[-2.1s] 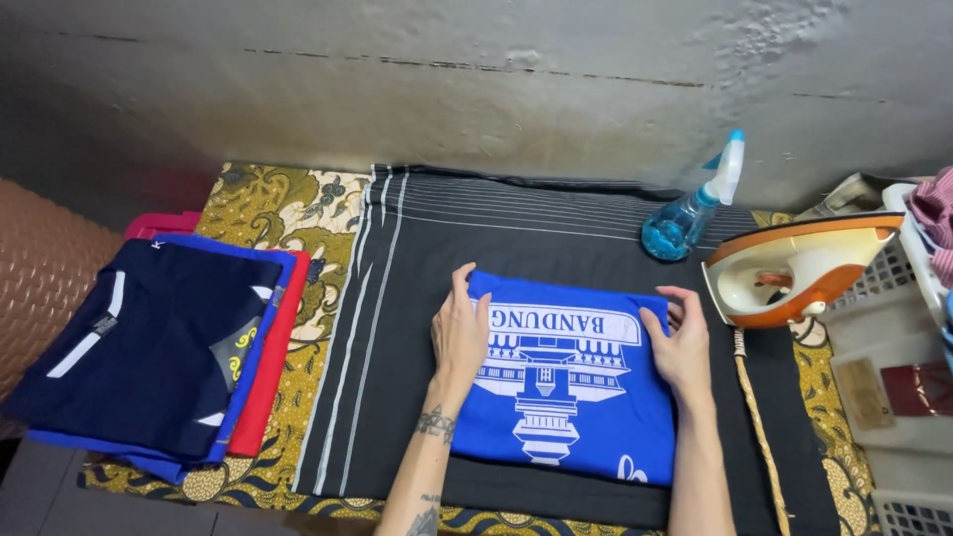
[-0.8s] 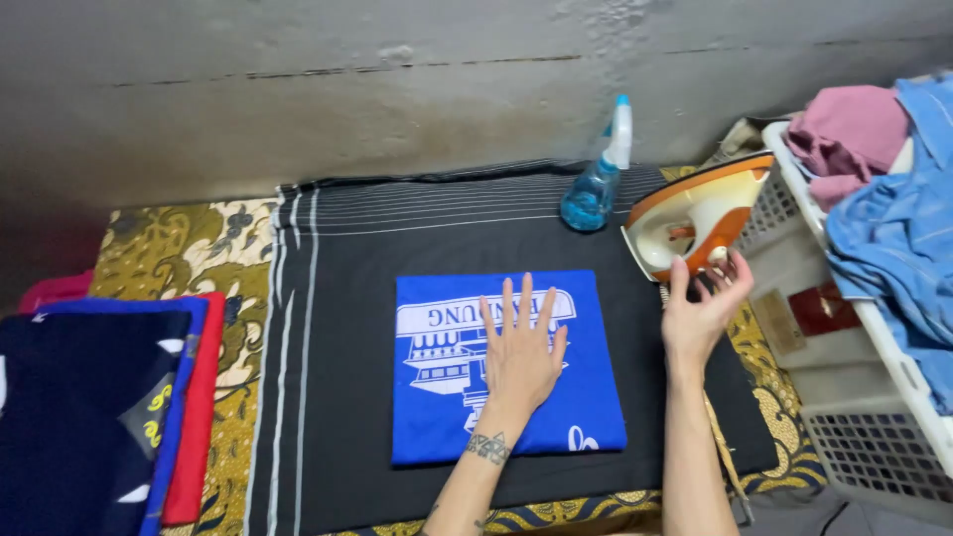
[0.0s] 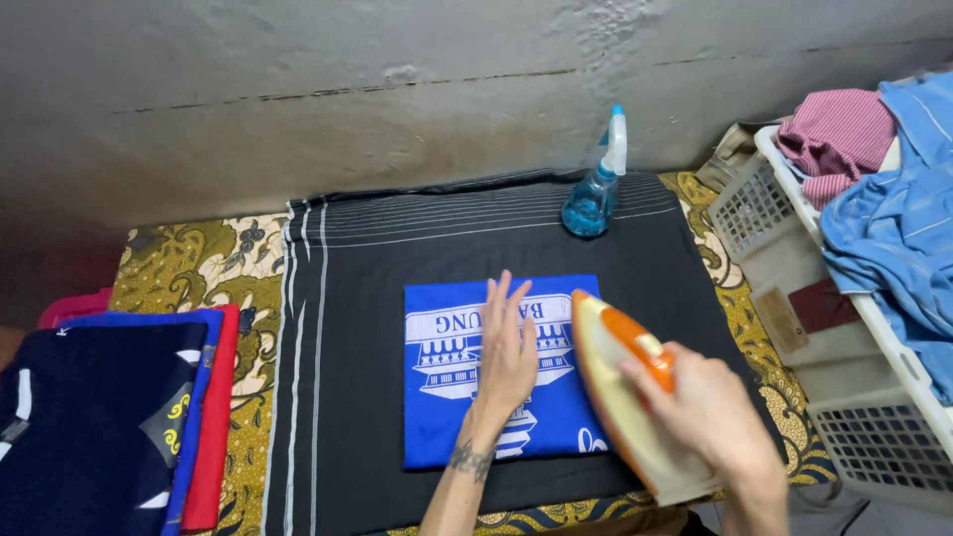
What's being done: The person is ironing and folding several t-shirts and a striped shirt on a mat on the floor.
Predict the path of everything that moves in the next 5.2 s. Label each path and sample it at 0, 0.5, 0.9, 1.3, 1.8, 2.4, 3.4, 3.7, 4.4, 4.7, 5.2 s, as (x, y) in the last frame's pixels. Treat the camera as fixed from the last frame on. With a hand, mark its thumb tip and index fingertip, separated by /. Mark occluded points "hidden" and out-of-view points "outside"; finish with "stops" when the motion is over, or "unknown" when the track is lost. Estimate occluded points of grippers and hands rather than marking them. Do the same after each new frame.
orange and cream iron: (640, 396) (602, 339) (609, 394) (597, 428) (554, 417) (504, 426) (486, 339) (517, 376) (585, 382) (606, 324) (509, 345)
left hand: (528, 320)/(533, 285) (510, 340)/(490, 299) (508, 341)/(491, 305) (452, 361)/(449, 335) (388, 385)/(394, 363) (350, 424)/(359, 396) (410, 425)/(403, 418) stops
right hand: (624, 363)/(651, 373) (586, 301)/(619, 319) (583, 354)/(618, 372) (572, 398)/(607, 414) (527, 415)/(544, 395) (479, 432)/(500, 403) (467, 341)/(485, 318) (496, 373)/(513, 344) (560, 378)/(573, 346) (574, 304)/(601, 275) (485, 339)/(502, 310)

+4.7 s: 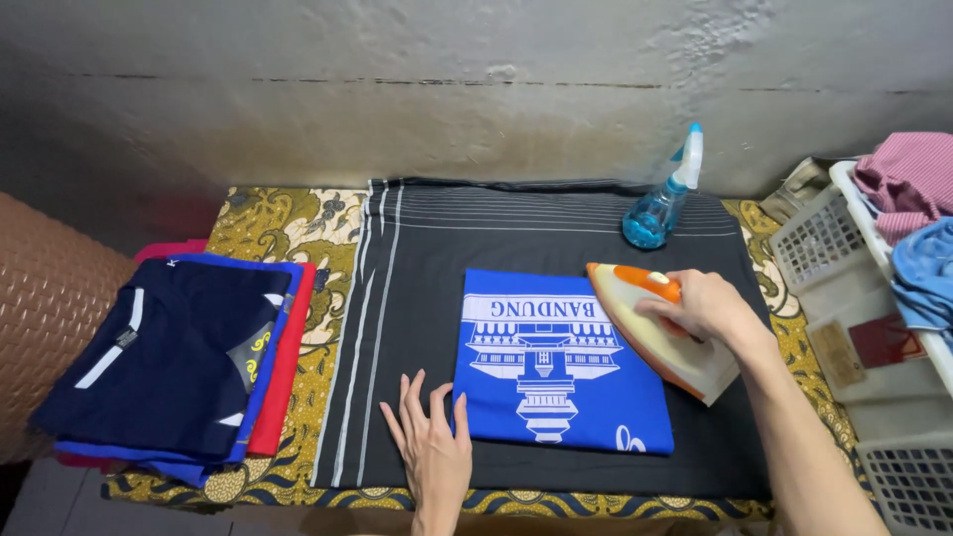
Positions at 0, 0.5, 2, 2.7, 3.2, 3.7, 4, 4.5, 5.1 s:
orange and cream iron: (661, 329) (563, 336) (596, 399) (680, 384) (685, 354) (720, 359) (778, 246) (760, 276) (765, 279)
left hand: (461, 399)/(454, 390) (460, 399)/(452, 390) (460, 399)/(452, 391) (562, 359)/(548, 319) (563, 361)/(549, 317) (560, 364)/(559, 358) (579, 379)/(570, 384) (572, 372)/(561, 383) (473, 438)/(481, 407)
right hand: (631, 306)/(659, 285) (541, 328)/(558, 304) (567, 391)/(585, 361) (650, 359)/(685, 356) (653, 328)/(675, 329) (713, 345)/(727, 347) (778, 248)/(793, 263) (756, 289)/(785, 295) (655, 446)/(647, 403)

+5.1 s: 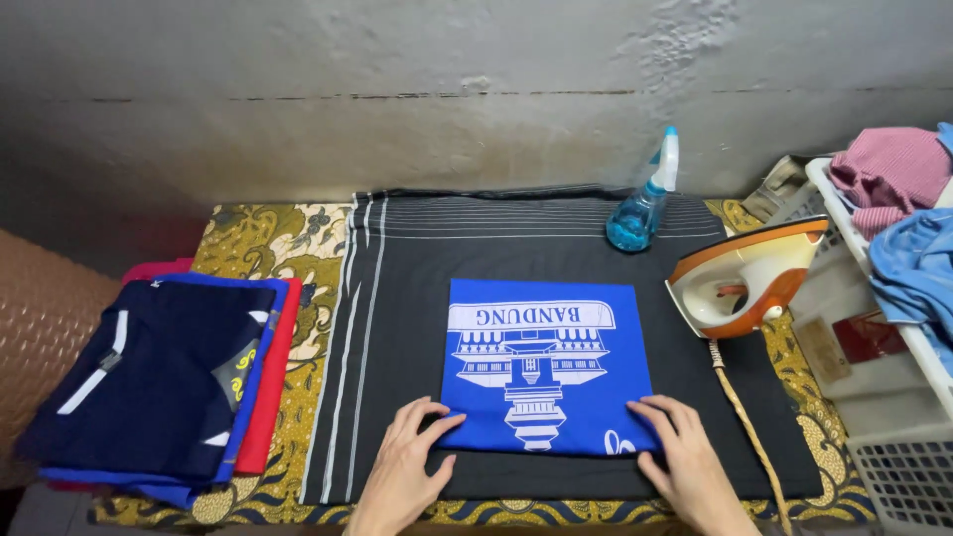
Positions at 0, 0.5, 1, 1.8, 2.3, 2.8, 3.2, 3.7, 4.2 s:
royal blue Bandung t-shirt: (546, 365) (549, 358) (534, 358) (525, 357) stops
orange and cream iron: (743, 278) (743, 278) (743, 278) (743, 278) (743, 278) (743, 278) (743, 278) (709, 284) (603, 347)
left hand: (457, 445)/(465, 414) (440, 401)/(447, 385) (428, 284)/(409, 267) (438, 379)/(421, 368) (521, 361)/(494, 325) (528, 373)/(499, 326) (587, 374)/(576, 334) (560, 362)/(552, 336) (488, 357)/(464, 321)
right hand: (641, 447)/(631, 404) (670, 400)/(651, 383) (627, 278)/(638, 259) (622, 396)/(636, 377) (644, 349)/(646, 331) (577, 328)/(587, 294) (721, 317)/(771, 324) (724, 286)/(736, 298) (596, 314)/(632, 325)

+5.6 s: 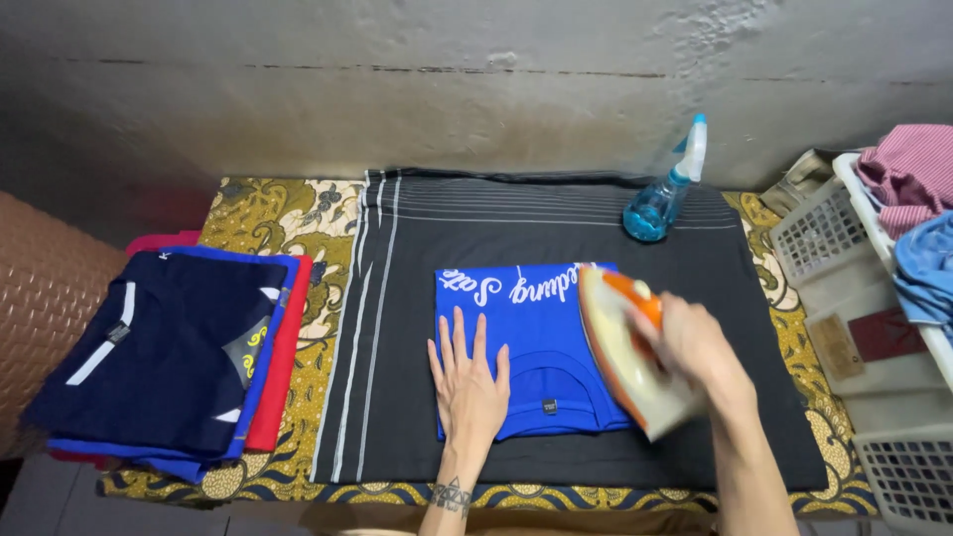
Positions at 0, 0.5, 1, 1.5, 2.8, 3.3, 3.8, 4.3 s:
orange and cream iron: (634, 350) (592, 366) (539, 313) (519, 307) (542, 358) (554, 337) (513, 294) (568, 292)
left hand: (506, 349)/(480, 312) (495, 347)/(476, 315) (443, 351)/(431, 325) (428, 355)/(419, 331) (390, 368)/(418, 344) (423, 364)/(425, 342) (441, 374)/(434, 348) (441, 374)/(444, 344)
right hand: (629, 311)/(659, 331) (581, 351)/(607, 348) (521, 302)/(541, 283) (500, 303)/(523, 282) (523, 357)/(544, 340) (531, 328)/(550, 308) (493, 282)/(517, 270) (545, 273)/(567, 260)

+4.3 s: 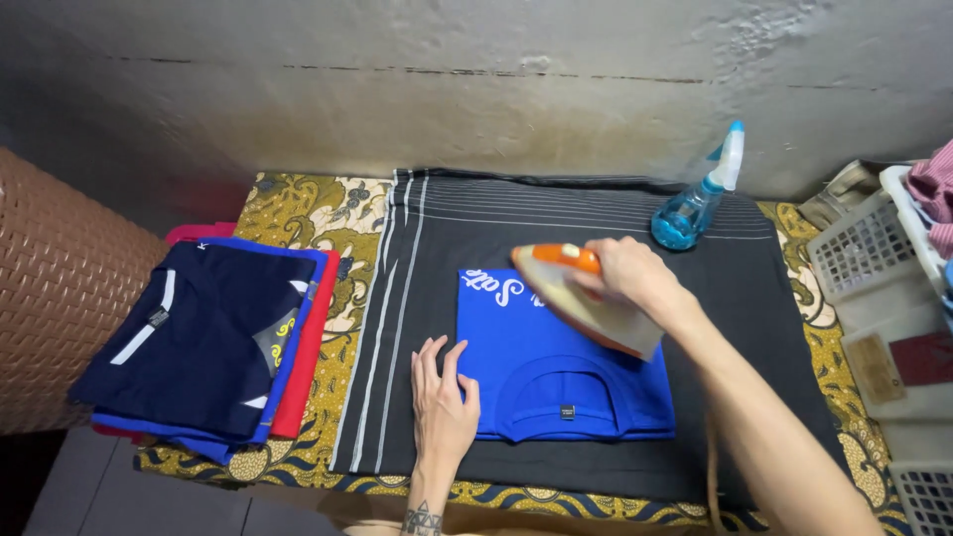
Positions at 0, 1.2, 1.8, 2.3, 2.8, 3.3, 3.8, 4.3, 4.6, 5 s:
royal blue Bandung t-shirt: (560, 354) (560, 354) (560, 354) (560, 354) (562, 355) (542, 377) (542, 375) (555, 367) (557, 362) (521, 375)
orange and cream iron: (590, 298) (691, 440) (820, 255) (800, 277) stops
left hand: (459, 374)/(463, 344) (547, 370)/(535, 341) (585, 379)/(568, 336) (538, 367)/(532, 347) (480, 380)/(460, 380) (461, 278)/(432, 262) (469, 353)/(454, 338) (489, 332)/(454, 331) (492, 361)/(465, 367) (404, 343)/(391, 356)
right hand: (567, 278)/(590, 265) (684, 431)/(698, 416) (828, 267)/(841, 273) (764, 315)/(795, 326) (634, 348)/(637, 367) (560, 524)/(549, 519) (594, 340)/(601, 336) (631, 368)/(642, 366) (608, 382)/(643, 347) (619, 406)/(631, 369)

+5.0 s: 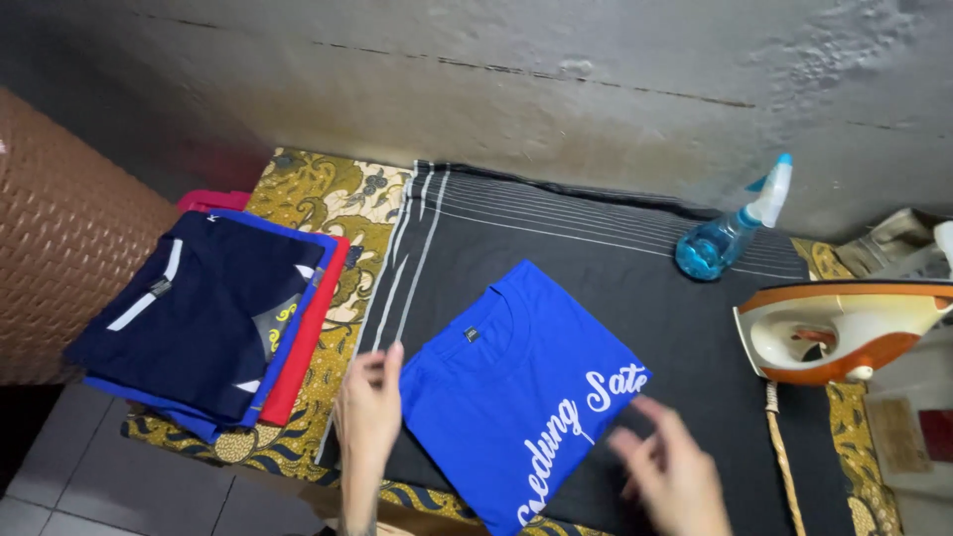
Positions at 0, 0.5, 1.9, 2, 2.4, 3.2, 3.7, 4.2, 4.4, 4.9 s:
royal blue Bandung t-shirt: (518, 395) (510, 394) (215, 312) (213, 312) (180, 314) (238, 283) stops
light blue striped shirt: outside outside outside outside outside outside outside outside outside (745, 445)
left hand: (401, 347)/(387, 356) (458, 416)/(390, 400) (148, 366)/(111, 375) (154, 368)/(115, 377) (191, 344)/(136, 335) (491, 349)/(480, 325) (701, 356)/(708, 329) outside outside (608, 383)/(624, 393)
right hand: (616, 439)/(634, 401) (553, 313)/(568, 322) (277, 237)/(268, 211) (277, 230)/(268, 207) (260, 266)/(256, 250) (555, 333)/(555, 314) (797, 394)/(817, 375) outside outside (634, 481)/(652, 483)

